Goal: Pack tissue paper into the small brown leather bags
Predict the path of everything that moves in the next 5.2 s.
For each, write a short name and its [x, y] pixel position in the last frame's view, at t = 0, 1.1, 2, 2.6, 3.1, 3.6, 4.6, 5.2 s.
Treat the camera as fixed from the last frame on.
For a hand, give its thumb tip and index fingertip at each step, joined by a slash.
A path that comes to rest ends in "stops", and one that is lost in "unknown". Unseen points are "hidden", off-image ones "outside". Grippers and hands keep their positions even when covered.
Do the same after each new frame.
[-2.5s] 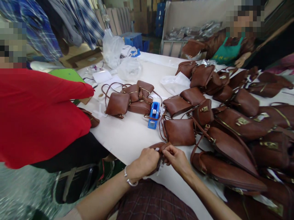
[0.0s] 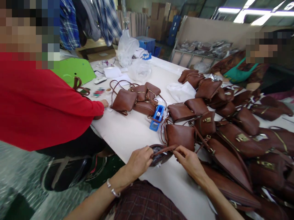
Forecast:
small brown leather bag with strap: [159, 156] [155, 156] [150, 161] [148, 159] [152, 154] [151, 156] stops
white paper tie strip: hidden [163, 145] [155, 149] [158, 160] [156, 154] [147, 143] [153, 152] [152, 152]
left hand: [151, 157]/[152, 155] [148, 153]/[149, 151] [150, 154]/[146, 157] [147, 151]/[151, 153] [150, 160]/[156, 155] [150, 156]/[152, 156] [152, 154]/[154, 157] [151, 155]/[154, 157]
right hand: [174, 151]/[175, 156] [164, 161]/[163, 166] [155, 155]/[151, 164] [152, 165]/[153, 158] [151, 159]/[154, 155] [157, 154]/[156, 155] [156, 159]/[157, 161] [155, 160]/[155, 163]

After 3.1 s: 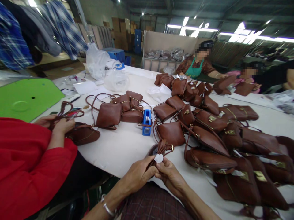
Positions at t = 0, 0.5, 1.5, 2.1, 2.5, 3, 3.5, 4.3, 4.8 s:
white paper tie strip: [159, 158] [147, 151] [155, 157] [154, 158] [154, 157] [155, 155] [157, 158] [167, 162] [160, 162]
left hand: [156, 166]/[160, 159] [154, 162]/[155, 162] [155, 160]/[158, 162] [154, 161]/[157, 162] [156, 160]/[159, 163] [157, 161]/[160, 161] [157, 160]/[160, 162] [155, 154]/[156, 157] [158, 158]/[160, 154]
right hand: [156, 165]/[157, 160] [160, 158]/[159, 159] [160, 163]/[161, 165] [160, 165]/[160, 167] [160, 163]/[163, 168] [159, 161]/[159, 163] [160, 163]/[159, 165] [172, 170]/[175, 175] [163, 164]/[165, 169]

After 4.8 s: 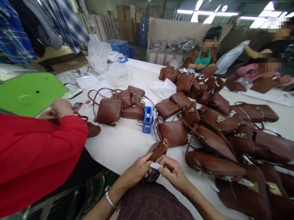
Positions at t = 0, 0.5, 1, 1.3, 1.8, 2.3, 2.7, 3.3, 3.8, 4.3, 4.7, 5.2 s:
small brown leather bag with strap: [153, 164] [154, 163] [154, 161] [155, 162] [154, 162] [154, 161] [154, 160] [154, 159] stops
white paper tie strip: [156, 166] [161, 168] [163, 161] [165, 163] [157, 166] [154, 164] [155, 161] [155, 163] [156, 161] [157, 161] [157, 159] [158, 158]
left hand: [154, 161]/[158, 155] [152, 159]/[156, 154] [157, 163]/[160, 152] [158, 165]/[157, 146] [156, 164]/[161, 162] [154, 165]/[159, 164] [154, 165]/[159, 163] [154, 167]/[159, 162] [155, 167]/[159, 163] [156, 165]/[158, 163] [153, 167]/[157, 165] [152, 167]/[156, 166]
right hand: [159, 168]/[161, 173] [163, 176]/[166, 181] [165, 167]/[166, 169] [168, 162]/[169, 162] [161, 171]/[160, 172] [154, 164]/[152, 157] [156, 161]/[153, 157] [157, 164]/[153, 161] [156, 163]/[154, 160] [156, 161]/[158, 162] [156, 161]/[156, 154] [155, 157]/[158, 160]

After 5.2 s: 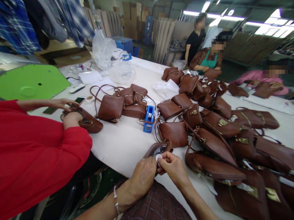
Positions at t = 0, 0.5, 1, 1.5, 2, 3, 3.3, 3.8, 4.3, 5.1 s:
left hand: [153, 166]/[157, 166] [153, 167]/[157, 167] [153, 166]/[158, 166] [156, 166]/[159, 166] [157, 165]/[160, 163] [154, 155]/[155, 158] [156, 161]/[156, 158] [154, 159]/[155, 158] [151, 160]/[155, 159] [160, 174]/[161, 163]
right hand: [157, 157]/[159, 160] [161, 162]/[162, 159] [162, 160]/[161, 161] [159, 162]/[159, 159] [159, 157]/[160, 158] [155, 156]/[159, 158] [155, 156]/[158, 156] [155, 155]/[157, 156] [157, 156]/[155, 157] [155, 142]/[156, 145]

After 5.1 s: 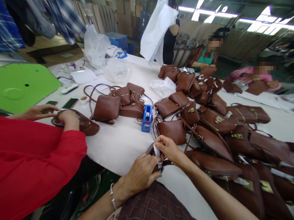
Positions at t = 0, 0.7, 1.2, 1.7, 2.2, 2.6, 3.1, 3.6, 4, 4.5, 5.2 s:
small brown leather bag with strap: [154, 159] [154, 163] [155, 165] [155, 159] [158, 164] [157, 162] [153, 151] [158, 167] [157, 171] [156, 166] [155, 164]
white paper tie strip: [158, 153] [151, 155] [151, 154] [155, 151] hidden hidden hidden hidden hidden hidden hidden
left hand: [160, 175]/[160, 164] [156, 163]/[157, 151] [153, 160]/[157, 152] [150, 165]/[153, 156] [155, 156]/[155, 158] [155, 151]/[155, 148] unknown
right hand: [154, 143]/[155, 146] [165, 149]/[163, 146] [163, 150]/[163, 141] [162, 160]/[161, 162] [168, 154]/[165, 155] [162, 152]/[158, 138] [162, 151]/[154, 137] [169, 152]/[162, 148] [159, 177]/[153, 178] [156, 170]/[155, 171] [151, 163]/[148, 165]

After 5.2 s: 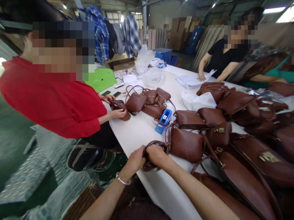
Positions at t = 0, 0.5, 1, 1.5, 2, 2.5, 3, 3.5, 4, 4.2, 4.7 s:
small brown leather bag with strap: [153, 156] [155, 156] [158, 156] [157, 157] [153, 160] [150, 164] [148, 163] [149, 155] [151, 153] [151, 153] [149, 151]
left hand: [143, 159]/[146, 149] [154, 151]/[157, 147] [161, 153]/[163, 148] [161, 156]/[163, 153] [161, 154]/[164, 153] [166, 158]/[163, 158] [166, 156]/[164, 158] [168, 150]/[164, 154] [155, 151]/[162, 151] [155, 153]/[160, 152] [162, 147]/[158, 148]
right hand: [150, 152]/[147, 154] [167, 149]/[165, 143] [168, 147]/[168, 145] [166, 151]/[170, 150] [167, 157]/[165, 152] [166, 167]/[166, 164] [163, 162]/[164, 161] [164, 159]/[165, 157] [162, 151]/[164, 152] [163, 149]/[165, 151] [163, 153]/[162, 151]

